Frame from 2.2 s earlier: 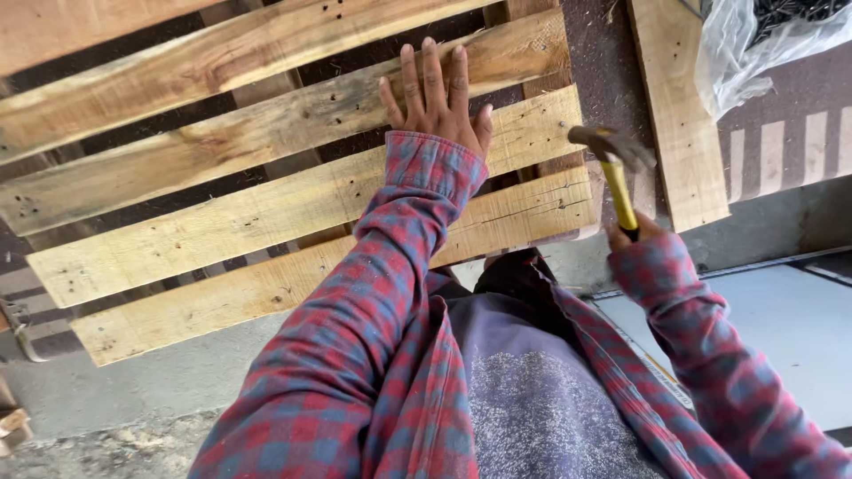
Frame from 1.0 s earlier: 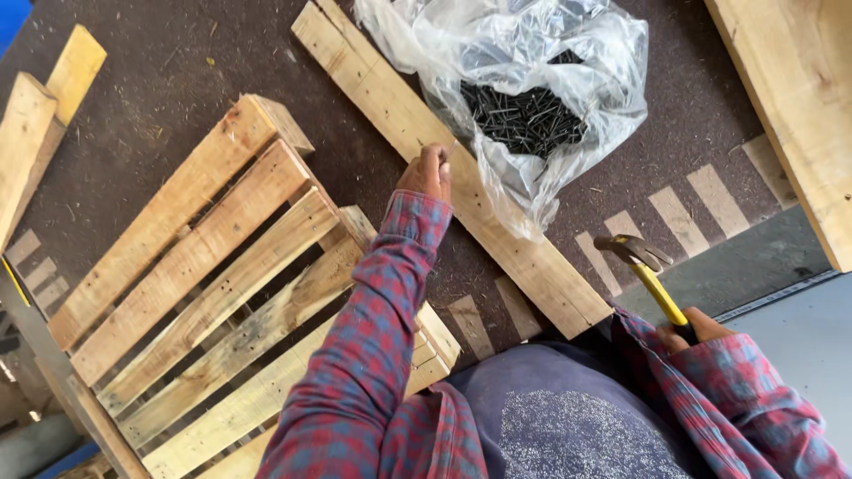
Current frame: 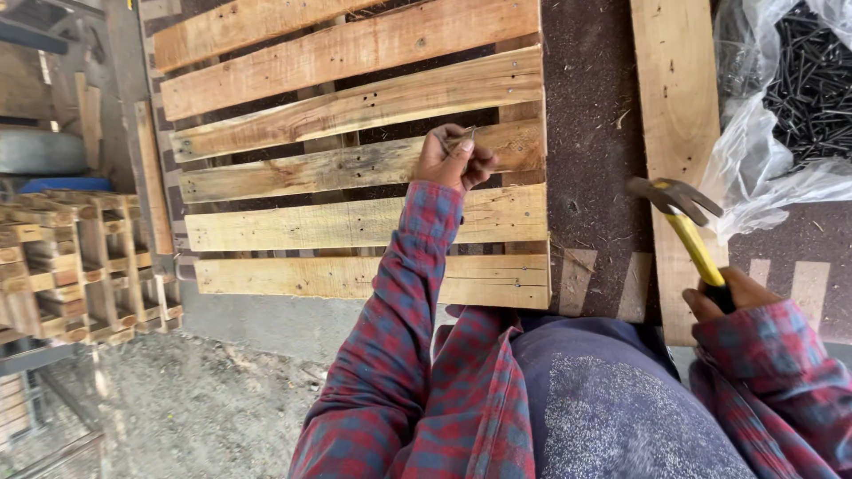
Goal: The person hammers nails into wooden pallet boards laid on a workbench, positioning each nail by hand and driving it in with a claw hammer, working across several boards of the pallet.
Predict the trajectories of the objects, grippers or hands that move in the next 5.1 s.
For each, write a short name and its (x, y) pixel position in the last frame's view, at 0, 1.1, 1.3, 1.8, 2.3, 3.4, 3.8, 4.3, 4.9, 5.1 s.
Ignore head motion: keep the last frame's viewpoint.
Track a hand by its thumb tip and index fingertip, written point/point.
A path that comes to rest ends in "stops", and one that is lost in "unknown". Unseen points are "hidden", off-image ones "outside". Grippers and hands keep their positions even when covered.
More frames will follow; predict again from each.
yellow-handled claw hammer: (688, 236) (610, 174) (554, 173) (577, 165) (716, 262) (759, 241) (792, 330) (578, 177) (604, 212) (671, 286)
small bunch of dark nails: (459, 140) (536, 131) (535, 131) hidden hidden (459, 127) (457, 119) (486, 154) (518, 195) (521, 199)
left hand: (468, 141)/(468, 131) (536, 135)/(538, 126) (538, 138)/(539, 130) (474, 132)/(475, 128) (469, 139)/(471, 125) (455, 125)/(468, 110) (449, 114)/(459, 114) (479, 151)/(477, 145) (514, 204)/(518, 193) (518, 205)/(521, 197)
right hand: (691, 297)/(705, 299) (571, 238)/(587, 227) (557, 235)/(574, 229) (577, 232)/(595, 230) (605, 251)/(625, 254) (605, 247)/(626, 249) (589, 242)/(602, 240) (591, 239)/(603, 240) (593, 272)/(606, 278) (600, 314)/(610, 325)

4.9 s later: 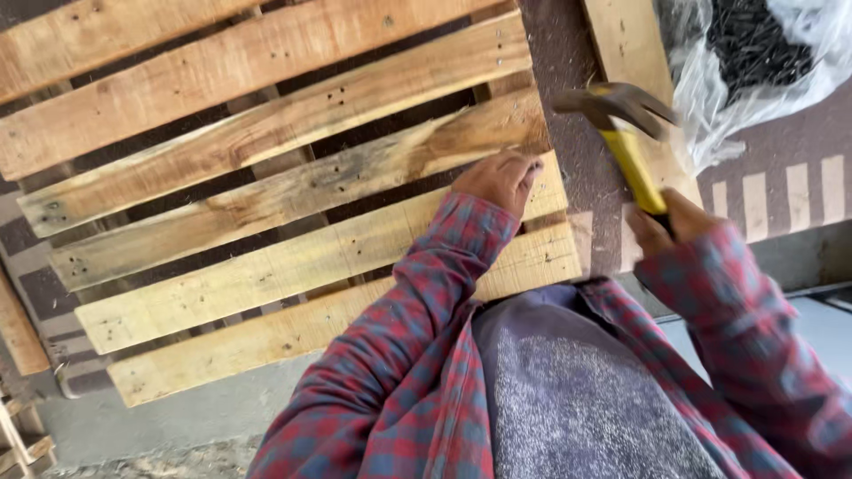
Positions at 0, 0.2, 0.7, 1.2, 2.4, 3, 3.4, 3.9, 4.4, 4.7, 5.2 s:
yellow-handled claw hammer: (630, 160) (749, 203) (695, 227) (798, 210) (585, 216) (637, 189) (614, 202) (787, 251) (844, 329) (633, 223) (642, 219)
small bunch of dark nails: (535, 165) (533, 170) (534, 171) hidden (525, 181) hidden hidden hidden hidden hidden hidden
left hand: (533, 175)/(534, 164) (531, 177)/(533, 168) (533, 179)/(534, 171) (522, 176)/(524, 166) (529, 184)/(527, 177) (508, 236)/(470, 169) (507, 232)/(469, 169) (507, 233)/(471, 170) (508, 234)/(471, 170) (503, 235)/(470, 172) (511, 303)/(513, 236)
right hand: (639, 218)/(645, 222) (688, 251)/(686, 260) (650, 265)/(656, 264) (718, 258)/(707, 267) (627, 272)/(637, 279) (651, 277)/(656, 267) (659, 292)/(650, 275) (677, 320)/(670, 295) (664, 287)/(671, 279) (633, 266)/(641, 270) (650, 261)/(656, 245)

